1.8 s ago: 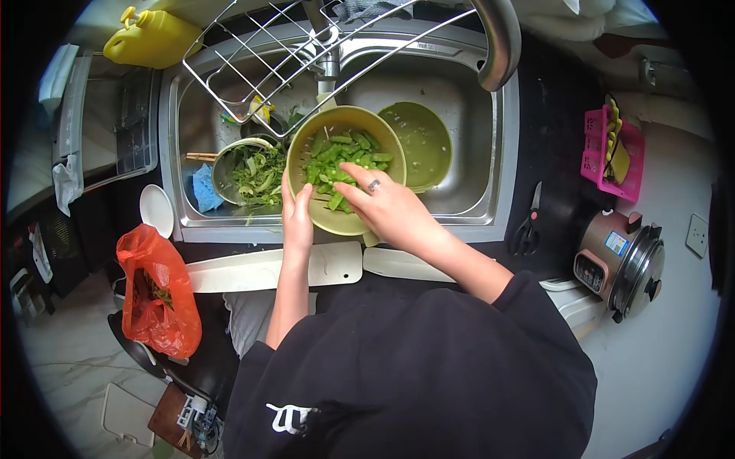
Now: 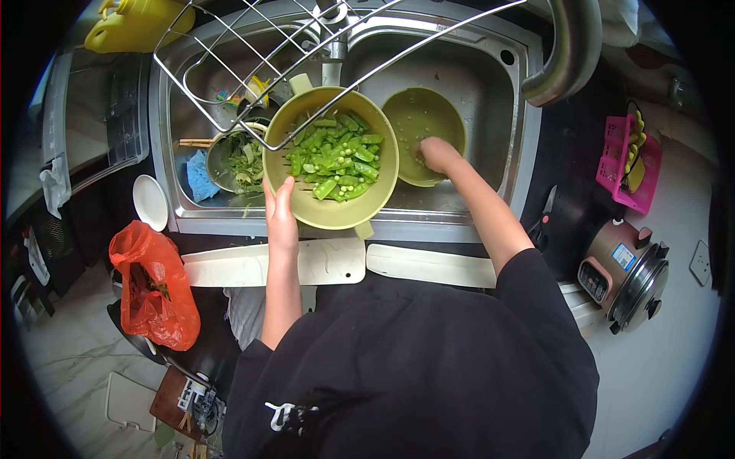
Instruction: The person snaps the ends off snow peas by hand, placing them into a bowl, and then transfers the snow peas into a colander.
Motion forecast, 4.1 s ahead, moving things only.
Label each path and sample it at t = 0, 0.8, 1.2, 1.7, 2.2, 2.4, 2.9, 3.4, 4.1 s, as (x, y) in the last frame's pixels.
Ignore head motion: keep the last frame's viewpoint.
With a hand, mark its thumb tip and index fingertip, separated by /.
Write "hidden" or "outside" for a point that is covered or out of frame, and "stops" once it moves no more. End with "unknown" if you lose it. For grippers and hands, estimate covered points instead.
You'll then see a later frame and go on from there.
yellow-green colander of snow peas: hidden hidden (332, 161) (333, 164) (332, 164) (333, 163) (359, 161) (422, 163) (488, 181)
right hand: (427, 155)/(416, 156) (401, 170)/(400, 171) (407, 175)/(402, 170) (405, 172)/(402, 168) (404, 171)/(401, 167) (414, 167)/(408, 162) (363, 201)/(360, 187) (407, 205)/(413, 161) (387, 252)/(386, 212)

